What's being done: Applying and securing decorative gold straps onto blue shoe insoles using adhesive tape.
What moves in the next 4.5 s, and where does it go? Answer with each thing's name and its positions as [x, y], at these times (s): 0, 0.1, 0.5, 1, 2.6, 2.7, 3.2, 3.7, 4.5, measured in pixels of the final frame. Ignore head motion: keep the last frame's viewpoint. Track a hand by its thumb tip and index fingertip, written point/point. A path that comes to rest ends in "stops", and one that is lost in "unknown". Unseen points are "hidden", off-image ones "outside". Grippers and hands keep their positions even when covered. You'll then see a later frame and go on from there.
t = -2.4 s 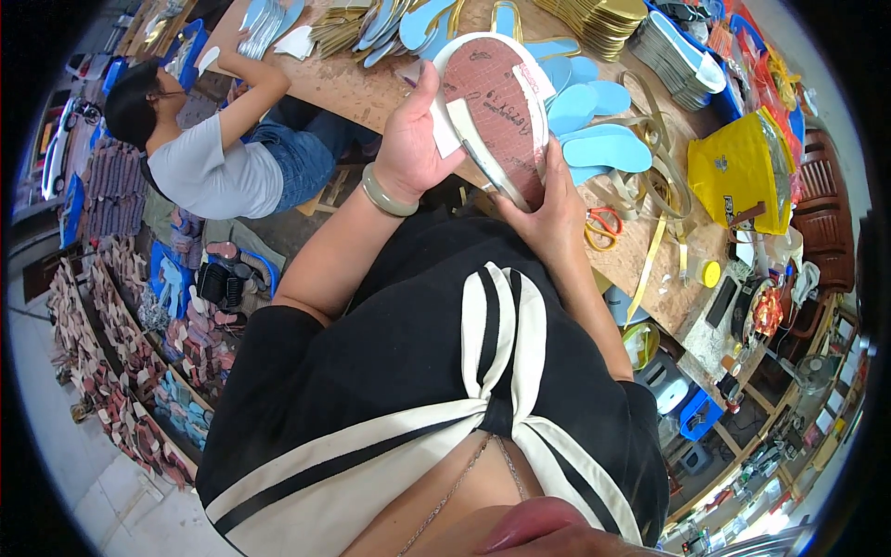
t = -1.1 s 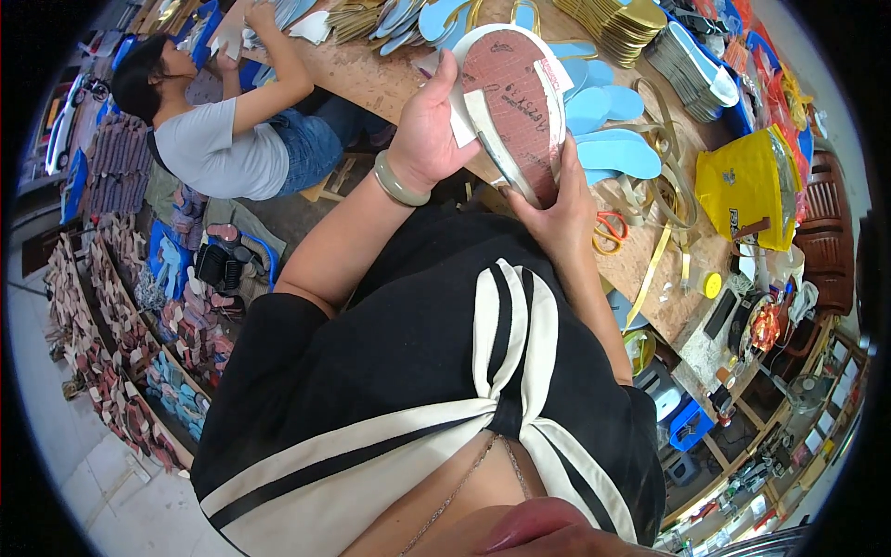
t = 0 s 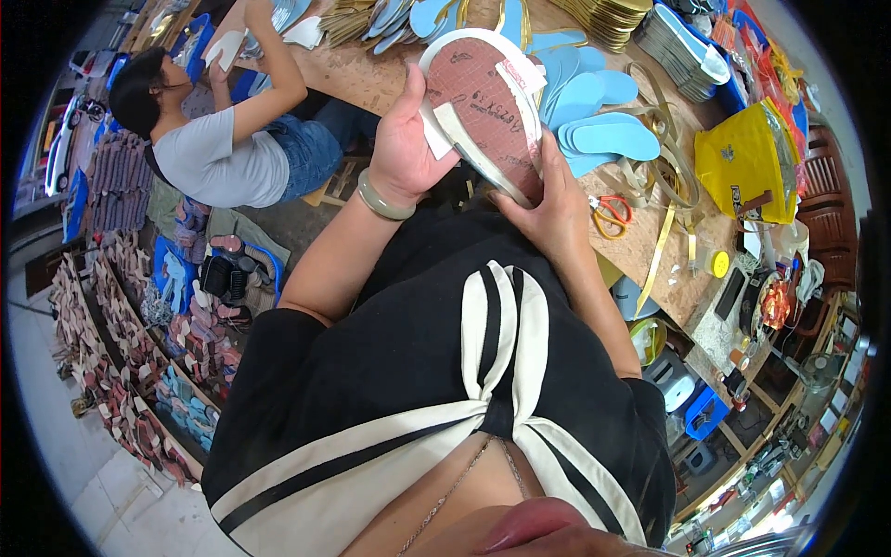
silver-trimmed insole with silver toe cover: [487, 114] [484, 116] [499, 120] [482, 122] [540, 90] [533, 83] [532, 27] [475, 21] [475, 24]
left hand: [403, 67]/[473, 56] [394, 69]/[472, 57] [399, 72]/[481, 63] [437, 91]/[457, 76] [488, 37]/[512, 52] [469, 25]/[496, 39] outside outside outside
right hand: [503, 195]/[547, 130] [502, 197]/[547, 131] [502, 201]/[551, 138] [506, 202]/[541, 139] [599, 118]/[494, 94] [589, 99]/[484, 81] [553, 16]/outside [482, 11]/outside outside

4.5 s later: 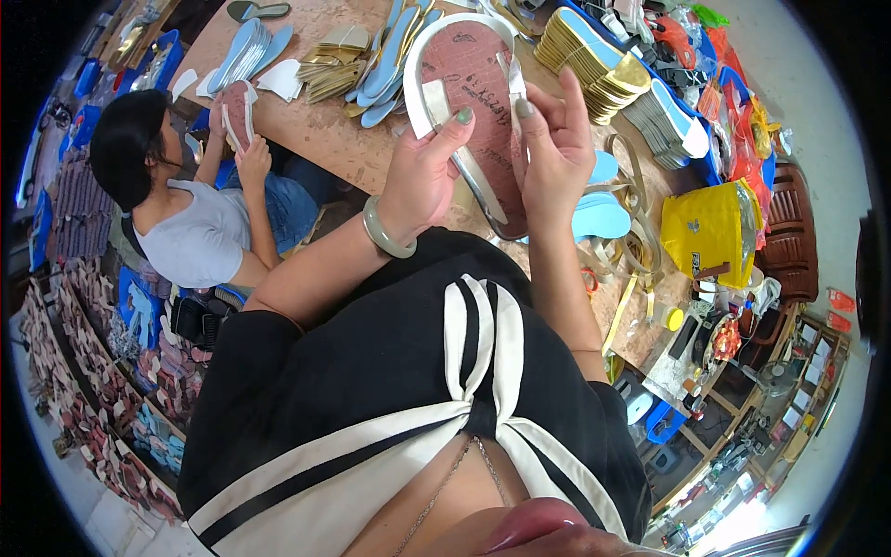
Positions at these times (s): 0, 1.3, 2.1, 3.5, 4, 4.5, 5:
silver-trimmed insole with silver toe cover: [479, 118] [401, 94] [312, 27] stops
gold-trimmed blue insole with brown underside: [513, 170] [513, 170] [513, 170] [510, 187] [522, 172] [571, 234] [599, 209]
gold toe cover piece: hidden hidden [447, 185] [447, 185] [447, 185] [461, 181] [474, 188]
left hand: [465, 113]/[476, 91] [368, 81]/[389, 80] [307, 14]/[296, 21] [461, 262]/[466, 253] [430, 191]/[421, 184] [450, 178]/[437, 172] [463, 181]/[478, 167]
right hand: [515, 109]/[543, 78] [379, 140]/[391, 101] [428, 156]/[432, 134] [511, 178]/[540, 153] [537, 175]/[533, 167] [593, 248]/[590, 235] [610, 225]/[594, 203]

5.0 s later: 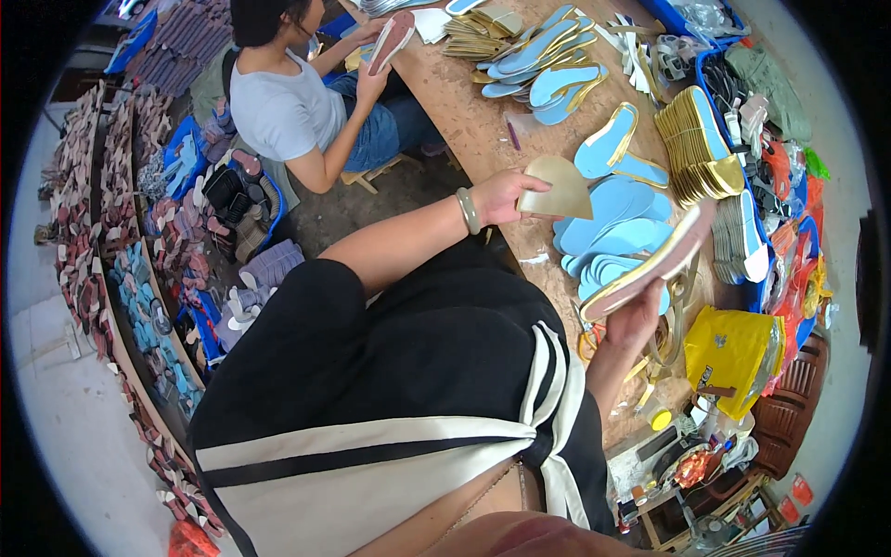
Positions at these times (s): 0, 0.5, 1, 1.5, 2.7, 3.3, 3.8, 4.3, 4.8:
gold-trimmed blue insole with brown underside: [657, 262] [636, 264] [593, 311] [597, 322] [581, 309] [576, 295] [576, 302] [583, 314] [587, 315]
gold toe cover piece: [557, 189] [534, 231] [594, 227] [554, 282] [543, 246] [545, 252] [547, 257] [550, 263] [555, 261]
left hand: [549, 179]/[566, 176] [503, 179]/[544, 171] [566, 194]/[615, 196] [570, 207]/[625, 226] [551, 188]/[602, 190] unknown
right hand: [658, 285]/[652, 261] [639, 285]/[646, 257] [596, 319]/[618, 289] [605, 320]/[624, 292] [589, 314]/[596, 295] [585, 311]/[590, 290] [587, 314]/[592, 293] stops

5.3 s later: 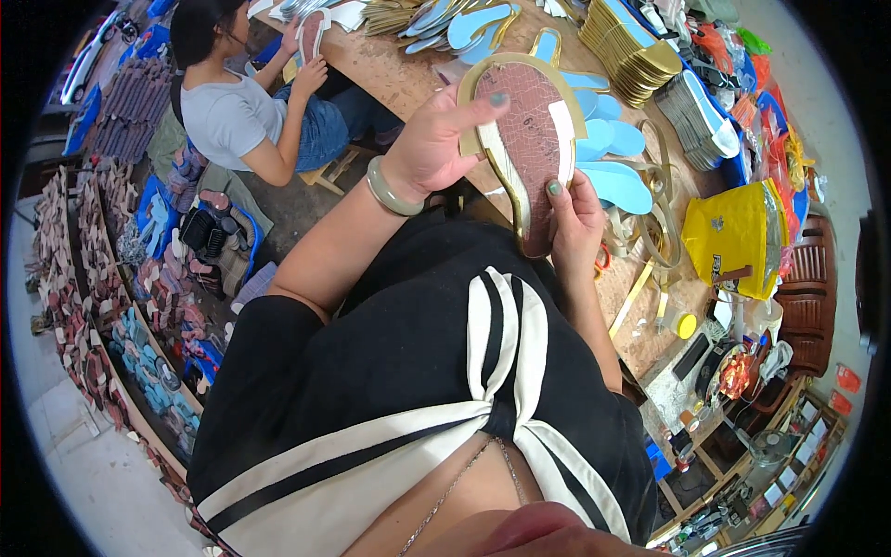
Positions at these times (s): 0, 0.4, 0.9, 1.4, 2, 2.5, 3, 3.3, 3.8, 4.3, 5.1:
gold-trimmed blue insole with brown underside: [528, 146] [522, 166] [511, 159] [498, 137] [564, 134] [542, 125] [527, 48] [557, 62] [558, 69] stops
gold toe cover piece: [472, 92] [517, 113] [525, 114] [482, 58] [545, 89] [516, 83] [496, 63] [539, 80] stops
long gold strap: hidden hidden hidden hidden hidden hidden hidden hidden hidden [628, 277] [599, 188]
left hand: [483, 81]/[522, 68] [528, 142]/[546, 134] [513, 149]/[530, 136] [457, 93]/[474, 79] [478, 69]/[511, 76] [488, 77]/[489, 78] [476, 63]/[481, 65] [520, 84]/[518, 90] [503, 155]/[498, 152] [490, 168]/[489, 170] [620, 177]/[636, 177]
right hand: [555, 183]/[554, 163] [542, 126]/[560, 105] [594, 87]/[586, 84] [587, 237]/[588, 218] [587, 194]/[586, 152] [570, 189]/[565, 145] [589, 164]/[607, 139] [560, 197]/[575, 178] [524, 270]/[532, 264] [613, 267]/[608, 269] [588, 235]/[580, 227]

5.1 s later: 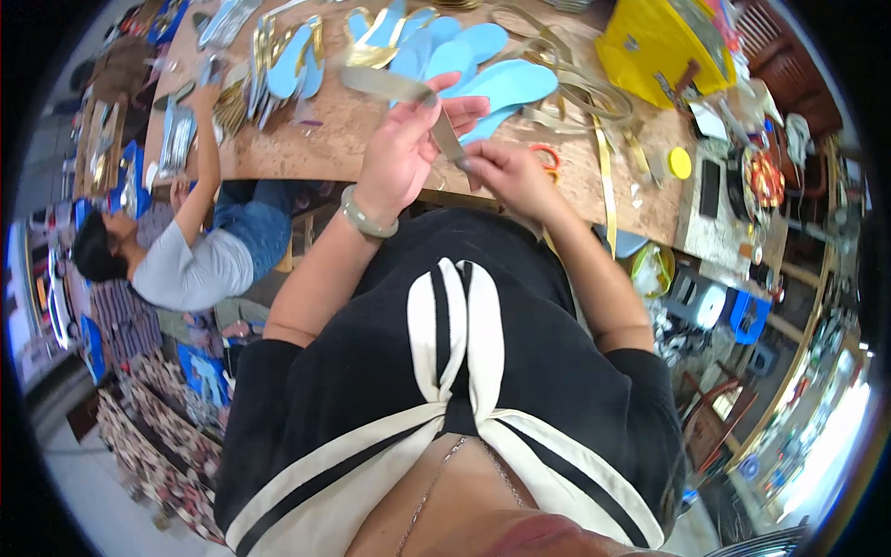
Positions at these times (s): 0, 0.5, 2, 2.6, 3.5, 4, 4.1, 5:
long gold strap: [434, 118] [442, 158] [395, 174] [267, 236] [161, 285] [325, 299] [340, 279] [473, 177]
left hand: [426, 97]/[456, 78] [380, 82]/[393, 53] [397, 181]/[385, 149] [120, 275]/[135, 263] [67, 378]/[71, 352] [311, 349]/[313, 343] [316, 356]/[318, 350] [360, 262]/[353, 241]
right hand: [470, 163]/[461, 161] [517, 173]/[508, 173] [411, 166]/[398, 148] [449, 242]/[444, 245] [459, 249]/[458, 244] [324, 227]/[307, 231] [356, 187]/[342, 183] [474, 172]/[463, 174]

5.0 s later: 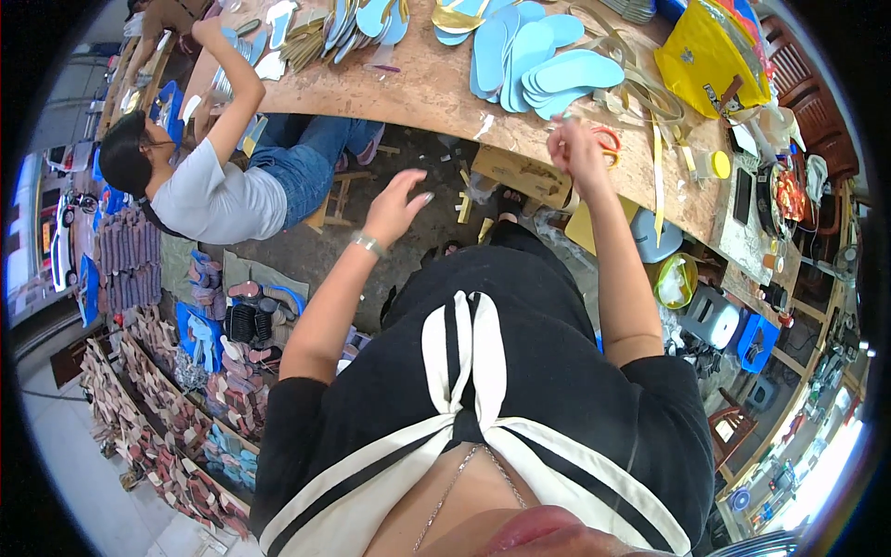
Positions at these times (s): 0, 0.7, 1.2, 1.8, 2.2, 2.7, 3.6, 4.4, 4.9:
long gold strap: [564, 125] [547, 129] [574, 154] [570, 109] [534, 42] [439, 116] [341, 275] [332, 158] [351, 146]
plain blue insole: hidden [486, 36] [515, 47] [537, 39] [506, 15] [397, 102] [246, 299] [264, 205] [296, 168]
small stack of blue insoles: [491, 56] [491, 43] [523, 43] [533, 68] stops
left hand: [426, 200]/[423, 177] [481, 75]/[480, 60] [496, 95]/[503, 73] [494, 70]/[511, 51] [471, 75]/[444, 58] [373, 184]/[378, 162] [221, 307]/[227, 271] [238, 200]/[246, 173] [279, 163]/[286, 138]
right hand: [568, 119]/[553, 123] [545, 124]/[549, 142] [506, 99]/[500, 95] [544, 54]/[530, 61] [501, 32]/[499, 43] [409, 123]/[419, 135] [280, 264]/[278, 262] [308, 154]/[291, 121] [341, 117]/[330, 108]

